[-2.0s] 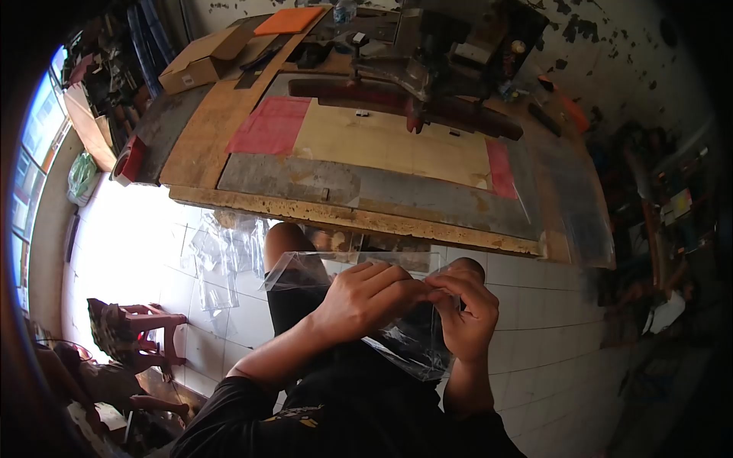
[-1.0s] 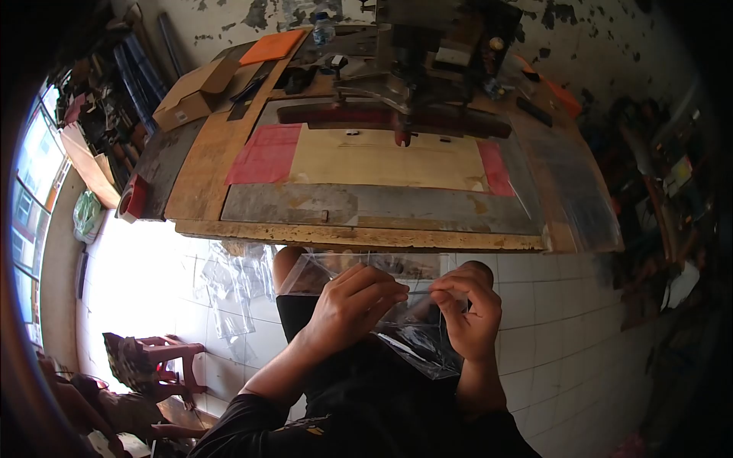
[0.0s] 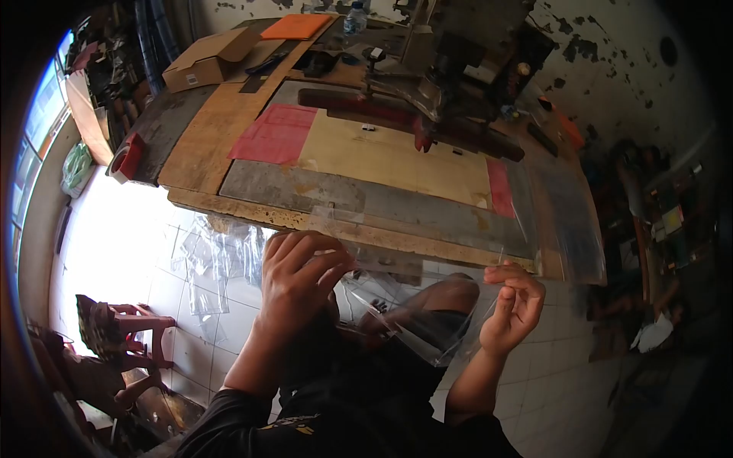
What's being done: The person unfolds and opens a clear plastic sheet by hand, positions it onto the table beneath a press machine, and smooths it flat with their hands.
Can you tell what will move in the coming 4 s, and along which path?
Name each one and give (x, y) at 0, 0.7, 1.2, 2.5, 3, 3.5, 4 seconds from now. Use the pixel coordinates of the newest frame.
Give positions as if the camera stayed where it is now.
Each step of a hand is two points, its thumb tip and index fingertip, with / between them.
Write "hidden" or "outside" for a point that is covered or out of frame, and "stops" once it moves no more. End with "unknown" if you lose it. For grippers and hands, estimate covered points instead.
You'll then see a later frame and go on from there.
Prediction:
clear plastic sheet: (415, 292) (408, 303) (399, 307) (395, 320) (386, 325) (386, 326) (392, 328)
left hand: (347, 266)/(347, 259) (345, 253)/(341, 240) (333, 249)/(342, 236) (397, 302)/(393, 289) (388, 298)/(388, 280) (387, 297)/(384, 285) (395, 304)/(396, 283)
right hand: (506, 287)/(509, 280) (518, 263)/(515, 259) (514, 258)/(509, 256) (401, 312)/(416, 280) (398, 301)/(407, 292) (397, 299)/(408, 289) (409, 298)/(421, 286)

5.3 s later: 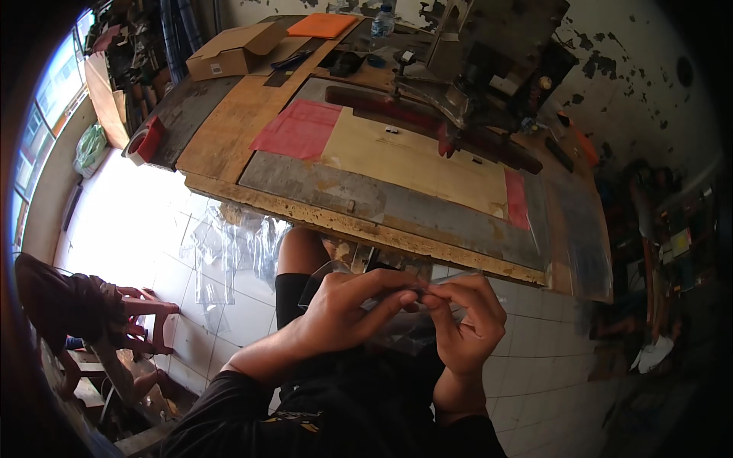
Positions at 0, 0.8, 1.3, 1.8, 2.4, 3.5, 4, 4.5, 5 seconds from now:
clear plastic sheet: (403, 324) (413, 330) (407, 330) (417, 331) (426, 313) (378, 316) (379, 321) (402, 321) (411, 306)
right hand: (419, 297)/(432, 288) (428, 304)/(442, 294) (421, 303)/(435, 294) (431, 305)/(446, 296) (451, 317)/(470, 287) (457, 323)/(473, 308) (457, 335)/(473, 318) (486, 307)/(494, 301) (501, 281)/(502, 277)

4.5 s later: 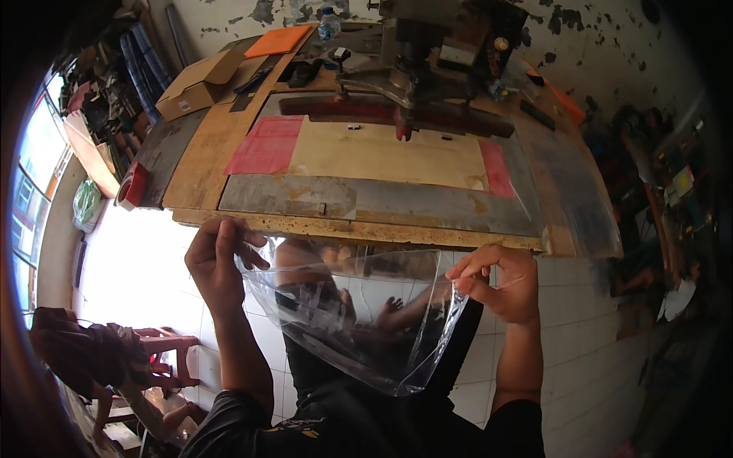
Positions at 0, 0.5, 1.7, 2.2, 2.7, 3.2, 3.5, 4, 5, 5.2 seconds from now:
clear plastic sheet: (364, 311) (373, 295) (362, 292) (380, 281) (374, 277) (380, 271) (389, 276) (402, 280) (406, 232) (406, 217)
left hand: (222, 220)/(241, 221) (232, 219)/(249, 217) (222, 226)/(239, 224) (241, 225)/(256, 223) (267, 224)/(275, 219) (271, 215)/(278, 209) (284, 220)/(290, 217) (325, 245)/(323, 243) (336, 152)/(331, 158) (339, 145)/(334, 146)
right hand: (457, 285)/(465, 278) (470, 255)/(472, 250) (469, 242)/(470, 234) (477, 236)/(479, 211) (486, 219)/(484, 218) (493, 217)/(491, 217) (492, 228)/(493, 223) (470, 237)/(474, 235) (460, 167)/(462, 171) (452, 161)/(456, 161)

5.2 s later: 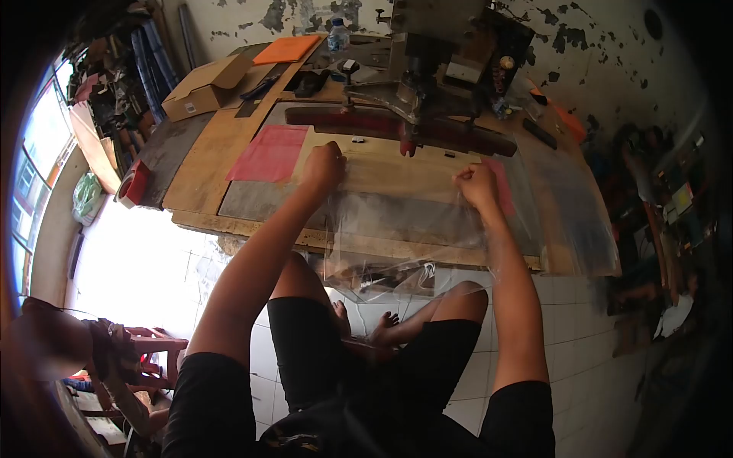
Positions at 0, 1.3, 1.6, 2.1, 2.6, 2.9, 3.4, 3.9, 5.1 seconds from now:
clear plastic sheet: (407, 232) (415, 229) (409, 231) (413, 233) (414, 234) (413, 233) (417, 225) stops

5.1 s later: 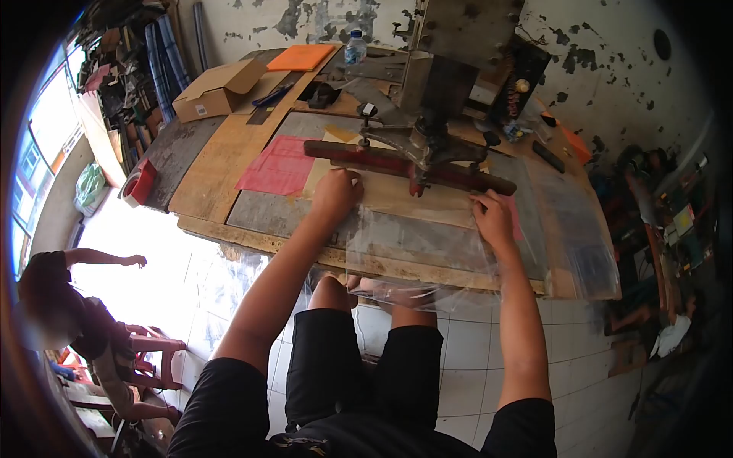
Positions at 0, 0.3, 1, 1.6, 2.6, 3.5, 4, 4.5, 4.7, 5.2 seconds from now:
left hand: (357, 184)/(357, 178) (359, 184)/(358, 177) (353, 195)/(354, 188) (382, 341)/(379, 320) (377, 355)/(385, 345) (374, 355)/(381, 347) stops
right hand: (476, 203)/(471, 197) (476, 203)/(472, 196) (489, 214)/(486, 208) (388, 316)/(395, 309) (358, 327)/(359, 328) stops

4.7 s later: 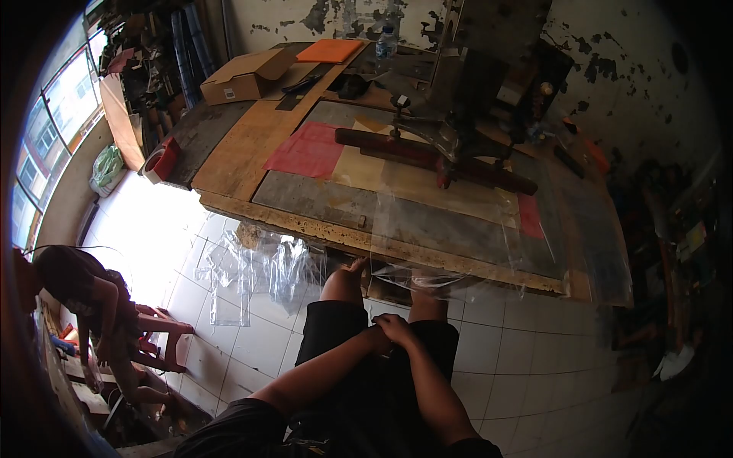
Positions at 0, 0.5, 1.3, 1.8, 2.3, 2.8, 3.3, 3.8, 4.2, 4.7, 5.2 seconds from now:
clear plastic sheet: (447, 237) (447, 237) (447, 237) (447, 237) (447, 237) (447, 237) (447, 237) (449, 235) (441, 243) (433, 257) (431, 259)
left hand: (388, 347)/(394, 343) (387, 348)/(392, 345) (388, 352)/(392, 346) (389, 351)/(393, 345) (388, 352)/(391, 347) (388, 351)/(390, 344) (377, 252)/(381, 256) (381, 211)/(380, 188) (376, 209)/(371, 184) (367, 206)/(364, 195) unknown
right hand: (374, 318)/(374, 321) (374, 318)/(375, 322) (373, 319)/(374, 322) (373, 319)/(373, 322) (373, 319)/(374, 323) (376, 319)/(377, 322) (506, 272)/(491, 268) (504, 200)/(505, 202) (518, 216)/(513, 218) (518, 225)/(511, 227) (516, 224)/(509, 227)

